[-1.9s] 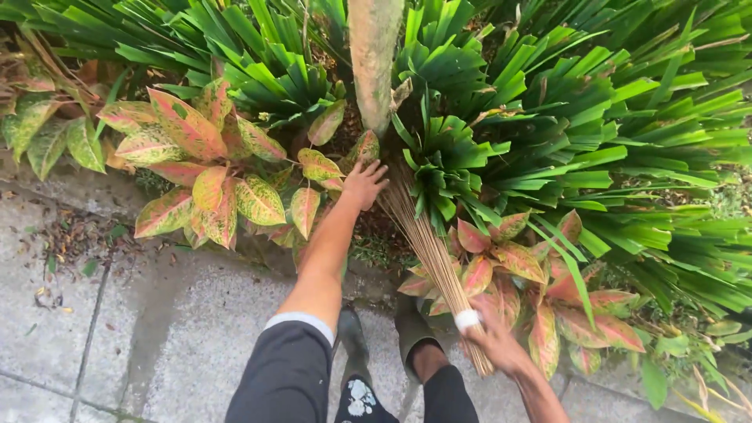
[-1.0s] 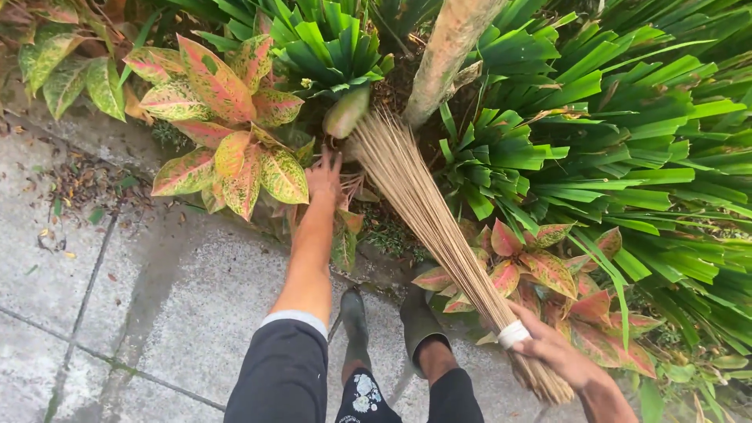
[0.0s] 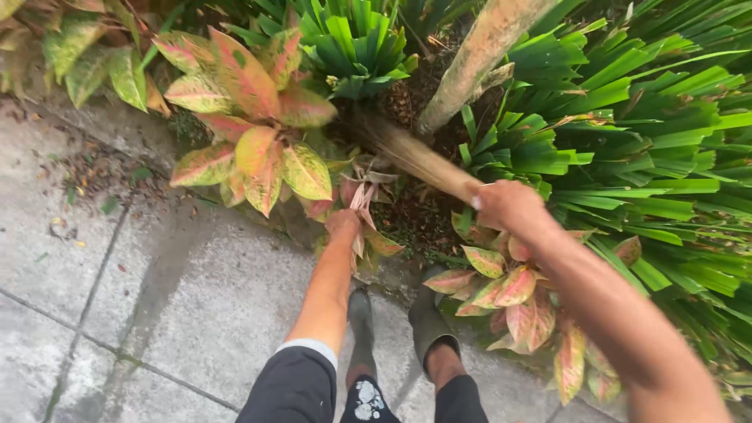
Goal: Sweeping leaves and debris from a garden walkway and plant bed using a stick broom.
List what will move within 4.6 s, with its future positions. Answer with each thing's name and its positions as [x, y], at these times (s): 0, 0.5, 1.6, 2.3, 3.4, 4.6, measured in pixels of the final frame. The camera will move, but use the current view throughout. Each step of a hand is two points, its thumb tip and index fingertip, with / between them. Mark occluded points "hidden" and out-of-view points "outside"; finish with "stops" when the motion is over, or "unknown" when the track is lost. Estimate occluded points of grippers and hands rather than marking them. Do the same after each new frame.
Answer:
stick broom: [437, 173] [449, 169] [433, 194] [431, 227] [458, 238] [445, 230]
small pink and green leafy plant: [362, 197] [359, 200] [366, 190] [365, 193] [362, 186] [359, 174]
left hand: [353, 214]/[348, 215] [348, 216]/[347, 217] [349, 190]/[338, 187] [343, 187]/[336, 189] [339, 180]/[333, 184] [336, 169]/[330, 166]
right hand: [484, 215]/[479, 199] [496, 211]/[479, 193] [442, 243]/[459, 216] [441, 274]/[450, 250] [483, 300]/[489, 266] [456, 281]/[463, 257]

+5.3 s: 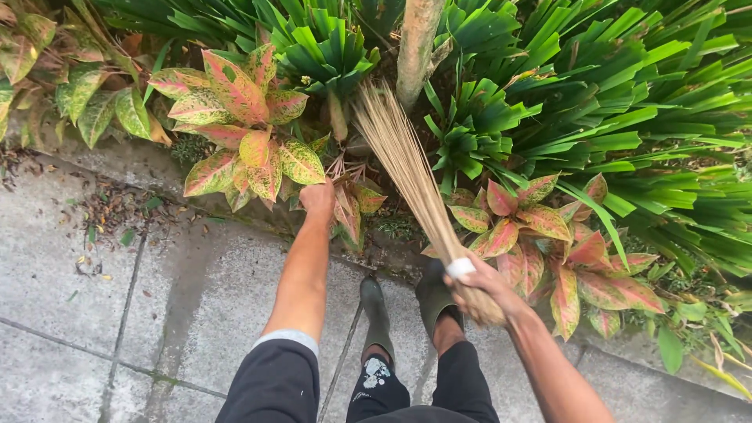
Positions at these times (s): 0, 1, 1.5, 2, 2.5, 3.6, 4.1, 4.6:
stick broom: [423, 202] [396, 164] [469, 213] [476, 173] [527, 182] [411, 105] [418, 147] [420, 160]
small pink and green leafy plant: [345, 179] [341, 180] [349, 180] [350, 192] [338, 179] [309, 163] stops
left hand: [328, 184]/[323, 189] [329, 189]/[327, 188] [333, 187]/[331, 190] [336, 196]/[335, 193] [367, 195]/[361, 188] [353, 182]/[344, 166] [351, 190]/[344, 174] [343, 197]/[339, 179]
right hand: [464, 278]/[450, 249] [399, 199]/[401, 171] [490, 254]/[485, 226] [487, 210]/[480, 193] [566, 237]/[572, 200] [436, 134]/[436, 114] [425, 176]/[435, 167] [415, 207]/[429, 185]

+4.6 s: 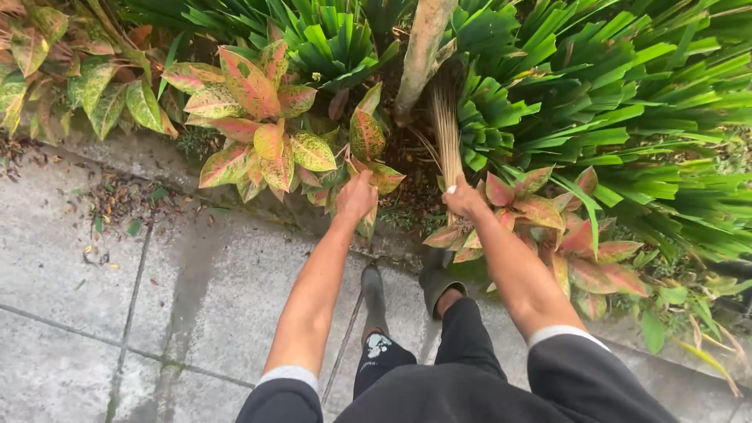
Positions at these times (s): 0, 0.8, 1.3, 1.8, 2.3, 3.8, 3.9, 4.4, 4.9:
stick broom: [449, 153] [434, 191] [435, 197] [443, 219] [422, 242] [340, 249] [341, 271] [373, 276] [447, 240]
left hand: [374, 190]/[369, 172] [361, 202]/[357, 181] [364, 202]/[359, 180] [368, 205]/[364, 182] [358, 231]/[355, 207] [286, 270]/[268, 241] [285, 272]/[267, 242] [301, 263]/[289, 231] [330, 263]/[320, 230]
right hand: [445, 199]/[456, 177] [453, 229]/[454, 207] [450, 242]/[451, 214] [450, 260]/[462, 232] [429, 278]/[438, 256] [359, 290]/[362, 259] [364, 311]/[363, 277] [384, 325]/[391, 291] [442, 282]/[460, 258]

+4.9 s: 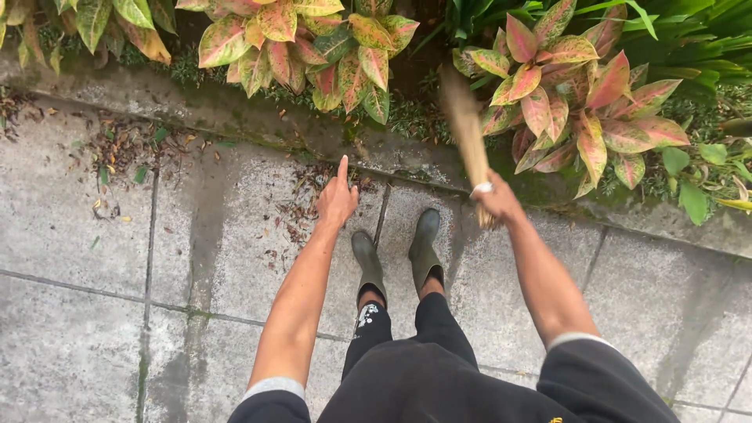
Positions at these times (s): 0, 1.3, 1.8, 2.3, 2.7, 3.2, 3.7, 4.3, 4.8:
stick broom: [472, 150] [440, 212] [400, 189] [367, 136] [340, 75] outside [356, 61] [351, 80] [306, 78]
left hand: [356, 189]/[340, 155] [364, 189]/[349, 157] [339, 192]/[320, 161] [300, 182]/[272, 156] [288, 161]/[259, 136] [292, 152]/[258, 134] [295, 145]/[264, 124] [293, 149]/[262, 127] [294, 155]/[264, 131]
right hand: [473, 194]/[488, 169] [466, 251]/[467, 224] [428, 225]/[428, 197] [396, 172]/[396, 144] [392, 104]/[382, 76] [385, 3]/outside [390, 81]/[382, 61] [382, 117]/[379, 88] [342, 109]/[337, 82]

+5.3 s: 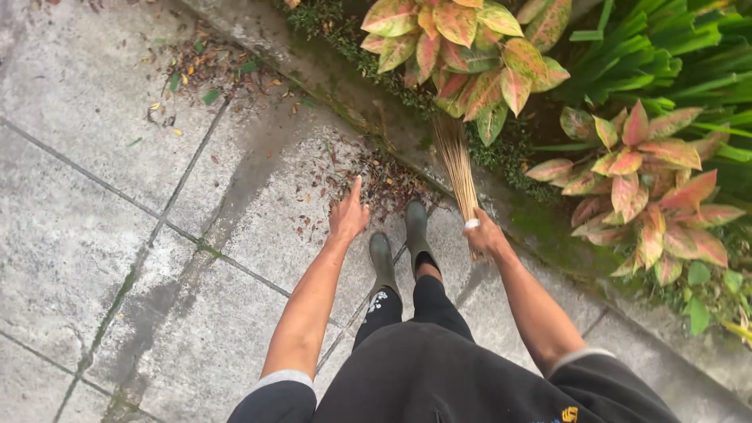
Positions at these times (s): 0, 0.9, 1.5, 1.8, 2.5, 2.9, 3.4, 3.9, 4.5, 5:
stick broom: [461, 186] [463, 238] [571, 216] [550, 201] [524, 218] [519, 202] [519, 167] [511, 195] [492, 210] [469, 212]
left hand: [366, 208]/[357, 175] [413, 207]/[422, 175] [441, 223]/[450, 191] [448, 224]/[454, 191] [443, 220]/[445, 186] [441, 222]/[441, 189] [440, 225]/[438, 192] [433, 225]/[429, 192] [428, 228]/[425, 195] [428, 229]/[430, 196]
right hand: [465, 231]/[479, 205] [451, 273]/[465, 260] [560, 239]/[562, 230] [545, 221]/[551, 206] [528, 244]/[531, 227] [514, 234]/[516, 220] [517, 201]/[523, 185] [511, 232]/[513, 220] [501, 241]/[503, 225] [482, 248]/[480, 228]

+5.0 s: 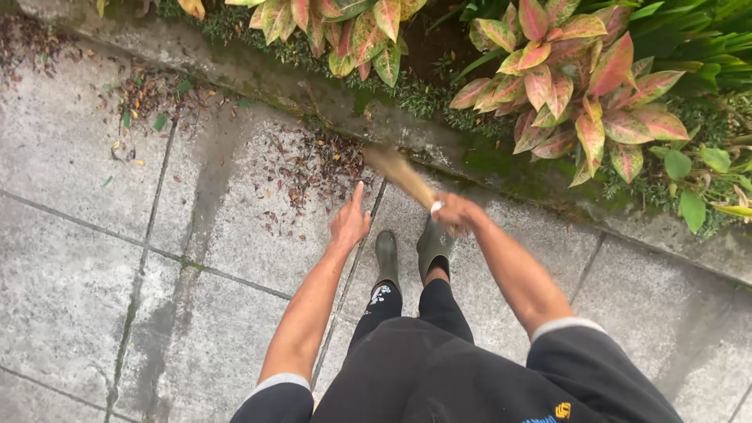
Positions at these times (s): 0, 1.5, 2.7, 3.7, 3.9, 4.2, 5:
stick broom: [414, 186] [637, 225] [655, 200] [615, 203] [609, 221] [619, 198] [669, 219]
left hand: [368, 214]/[357, 180] [469, 219]/[473, 182] [545, 253]/[548, 217] [554, 245]/[559, 209] [555, 235]/[561, 199] [539, 232]/[548, 196] [601, 243]/[596, 206]
right hand: [435, 218]/[433, 199] [618, 269]/[628, 252] [652, 242]/[656, 215] [614, 238]/[626, 213] [617, 268]/[618, 242] [618, 240]/[624, 211] [703, 261]/[685, 225]

